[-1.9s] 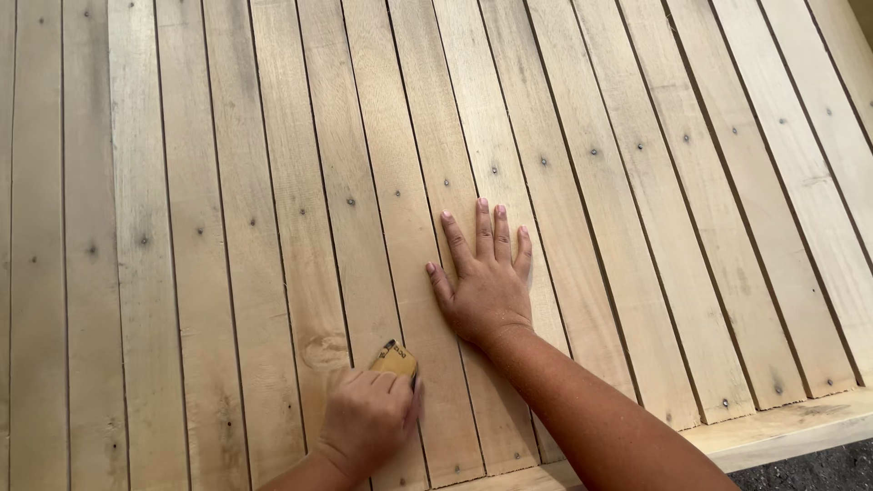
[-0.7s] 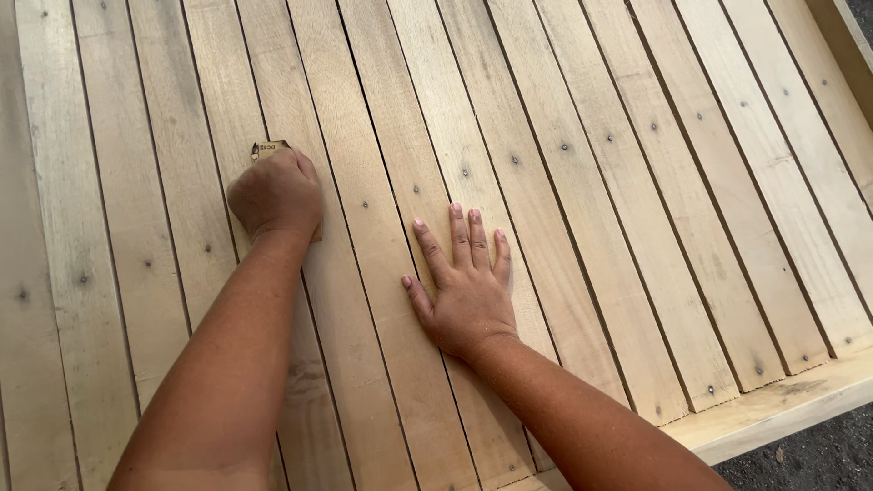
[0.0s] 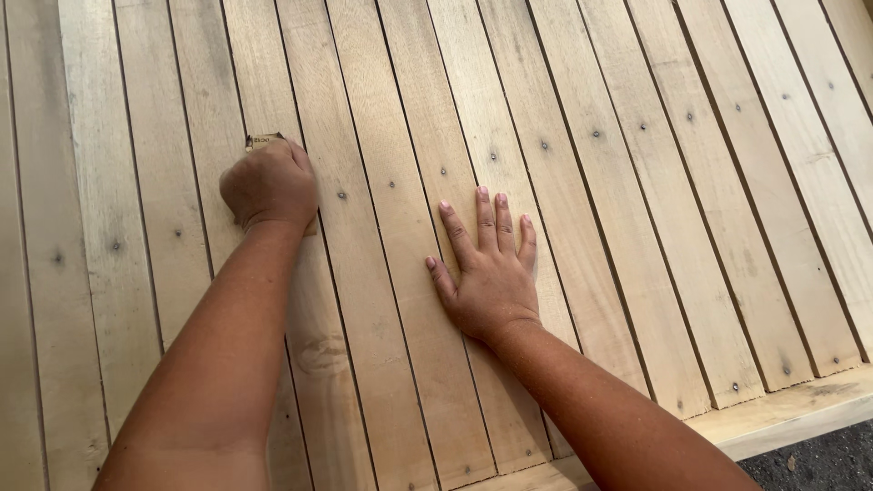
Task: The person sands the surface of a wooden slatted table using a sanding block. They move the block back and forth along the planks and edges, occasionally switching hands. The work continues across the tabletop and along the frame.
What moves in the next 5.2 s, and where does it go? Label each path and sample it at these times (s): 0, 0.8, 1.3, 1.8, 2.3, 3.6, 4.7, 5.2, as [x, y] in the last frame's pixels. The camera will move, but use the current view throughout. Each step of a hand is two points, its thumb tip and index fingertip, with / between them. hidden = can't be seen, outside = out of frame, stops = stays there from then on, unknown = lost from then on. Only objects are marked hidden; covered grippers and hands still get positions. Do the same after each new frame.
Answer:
folded yellow and black sandpaper: [267, 146] [240, 166] [274, 283] [293, 362] [237, 134] [288, 122] [388, 198] [393, 424]
left hand: [294, 140]/[291, 174] [265, 158]/[269, 192] [306, 281]/[295, 315] [324, 363]/[307, 399] [263, 114]/[266, 152] [325, 114]/[314, 72] [411, 224]/[434, 197] [386, 468]/[431, 446]
right hand: [433, 258]/[445, 200] [435, 257]/[447, 202] [435, 257]/[448, 199] [438, 255]/[452, 198] [442, 260]/[454, 202] [448, 330]/[466, 268] [476, 401]/[517, 371] [476, 394]/[520, 367]

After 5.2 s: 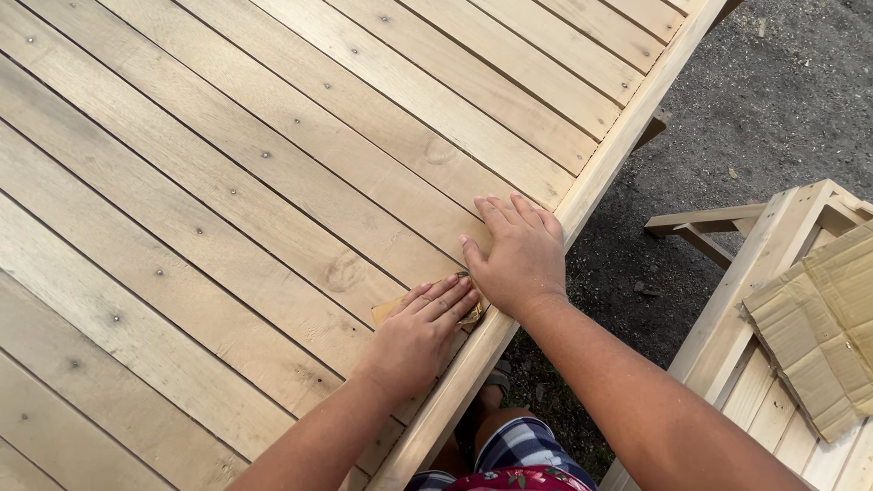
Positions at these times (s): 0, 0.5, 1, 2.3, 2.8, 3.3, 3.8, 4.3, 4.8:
folded yellow and black sandpaper: [428, 308] [428, 312] [410, 339] [208, 210] [218, 207] [244, 255] [229, 216] [233, 196] [279, 257]
left hand: [447, 341]/[465, 300] [450, 351]/[471, 314] [438, 365]/[463, 325] [248, 189]/[241, 162] [241, 207]/[239, 180] [264, 262]/[258, 231] [258, 227]/[245, 197] [254, 202]/[246, 177] [313, 259]/[314, 228]

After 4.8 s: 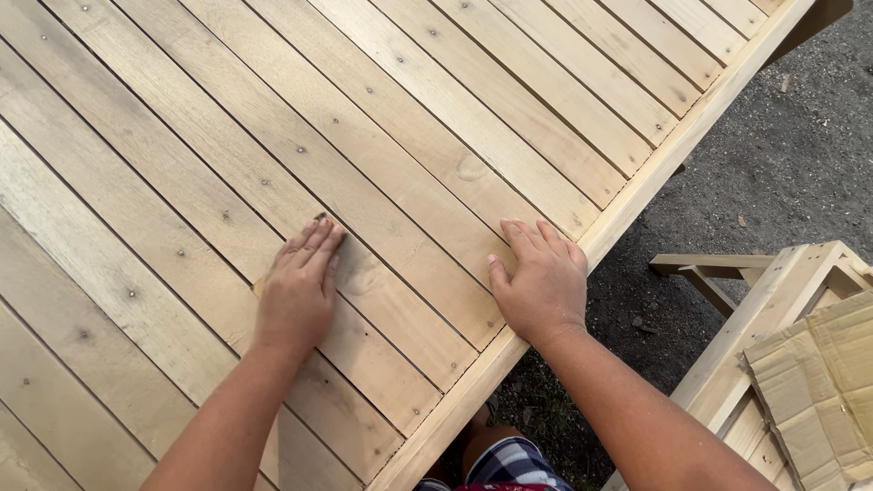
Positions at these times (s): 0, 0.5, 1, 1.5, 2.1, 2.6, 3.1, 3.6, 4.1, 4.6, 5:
folded yellow and black sandpaper: [300, 252] [439, 320] [259, 149] [313, 311] [350, 399] [410, 365] [235, 243] [285, 281] [335, 350] [264, 249] [324, 346]
left hand: [334, 258]/[338, 227] [464, 330]/[478, 296] [297, 169]/[299, 140] [339, 334]/[357, 300] [384, 425]/[412, 382] [427, 396]/[450, 361] [279, 246]/[288, 216] [316, 297]/[328, 265] [362, 371]/[382, 335] [209, 242]/[243, 226] [125, 373]/[88, 367]
right hand: [495, 257]/[506, 219] [496, 255]/[507, 218] [497, 255]/[507, 219] [499, 252]/[510, 215] [499, 248]/[511, 213] [498, 246]/[511, 211] [499, 248]/[512, 213] [480, 263]/[501, 207] [413, 264]/[403, 218] [306, 289]/[290, 259] [375, 364]/[328, 360]

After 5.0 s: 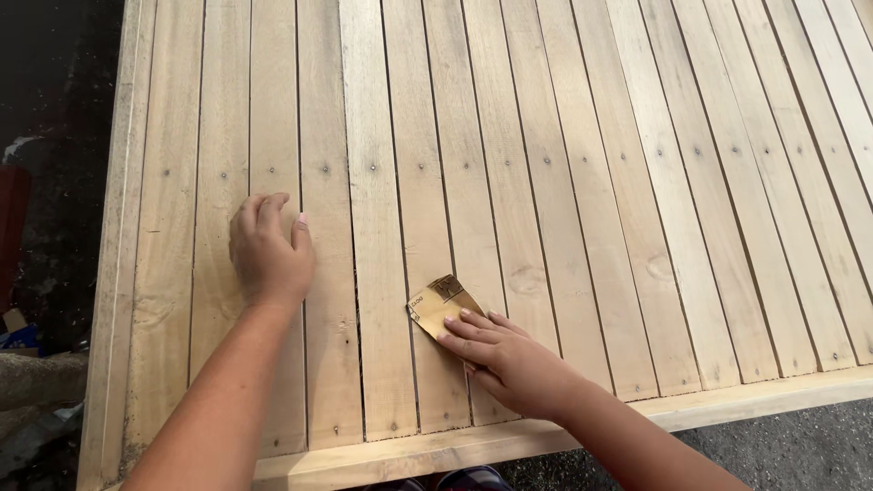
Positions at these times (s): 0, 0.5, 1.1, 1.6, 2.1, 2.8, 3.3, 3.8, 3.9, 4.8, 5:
folded yellow and black sandpaper: [446, 311] [412, 183] [399, 251] [399, 345] [373, 322] [383, 296] [381, 276] [374, 286] [355, 226] [402, 214] [407, 236]
left hand: [304, 217]/[288, 193] [302, 243]/[280, 209] [305, 243]/[282, 208] [306, 239]/[283, 208] [306, 239]/[283, 208] [307, 240]/[284, 208] [307, 240]/[284, 209] [307, 234]/[285, 199] stops
right hand: [472, 356]/[440, 323] [398, 220]/[397, 175] [403, 282]/[376, 246] [411, 390]/[373, 360] [381, 366]/[347, 332] [395, 333]/[360, 302] [378, 316]/[353, 273] [381, 328]/[353, 287] [360, 274]/[339, 235] [397, 247]/[383, 208] [401, 277]/[383, 235]

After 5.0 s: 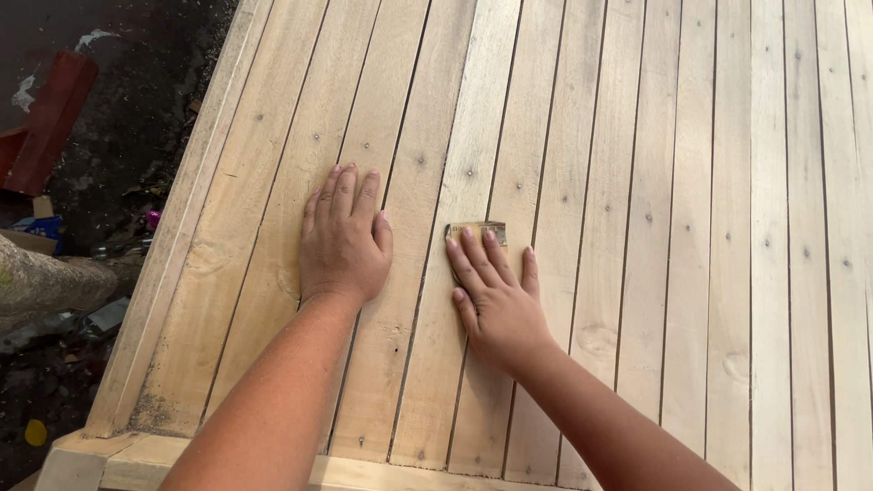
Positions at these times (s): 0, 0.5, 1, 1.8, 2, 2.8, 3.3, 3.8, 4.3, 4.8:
folded yellow and black sandpaper: [476, 250] [441, 245] [452, 356] [379, 301] [379, 302] [377, 302] [381, 321] [388, 318] [396, 285] [380, 327]
left hand: [379, 216]/[367, 173] [374, 217]/[362, 173] [459, 340]/[465, 294] [378, 320]/[363, 320] [380, 326]/[364, 333] [379, 299]/[364, 280] [395, 298]/[379, 307] [407, 281]/[394, 296] [416, 261]/[400, 273] [409, 370]/[382, 286]
right hand: [457, 290]/[451, 241] [423, 290]/[412, 242] [467, 338]/[469, 337] [492, 284]/[526, 239] [491, 286]/[525, 239] [490, 288]/[523, 240] stops

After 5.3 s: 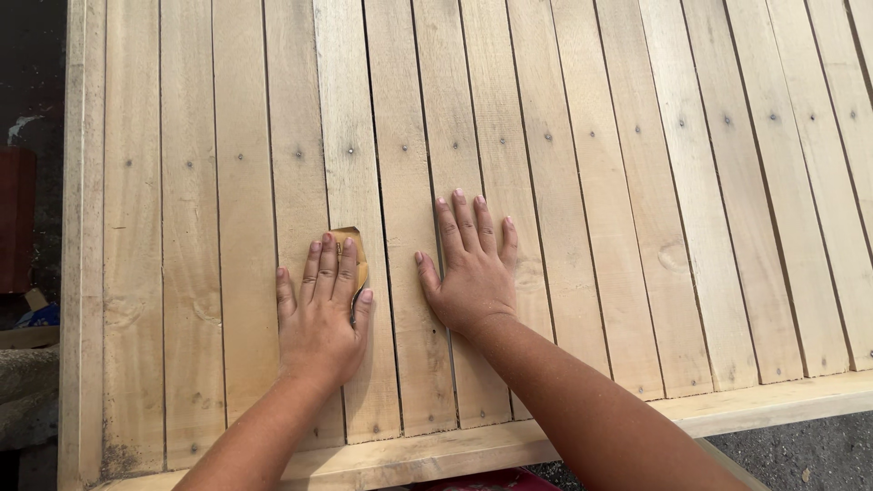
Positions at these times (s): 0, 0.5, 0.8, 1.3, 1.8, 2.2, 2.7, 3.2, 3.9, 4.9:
folded yellow and black sandpaper: [345, 266] [345, 252] [352, 319] [355, 330] [356, 340] [347, 236] [343, 186] [345, 210] [347, 201] [363, 279]
left hand: [369, 290]/[346, 239] [372, 275]/[347, 221] [384, 344]/[360, 283] [389, 361]/[364, 298] [394, 371]/[372, 305] [381, 271]/[359, 214] [375, 215]/[355, 165] [375, 243]/[357, 191] [377, 235]/[353, 184] [388, 309]/[377, 245]

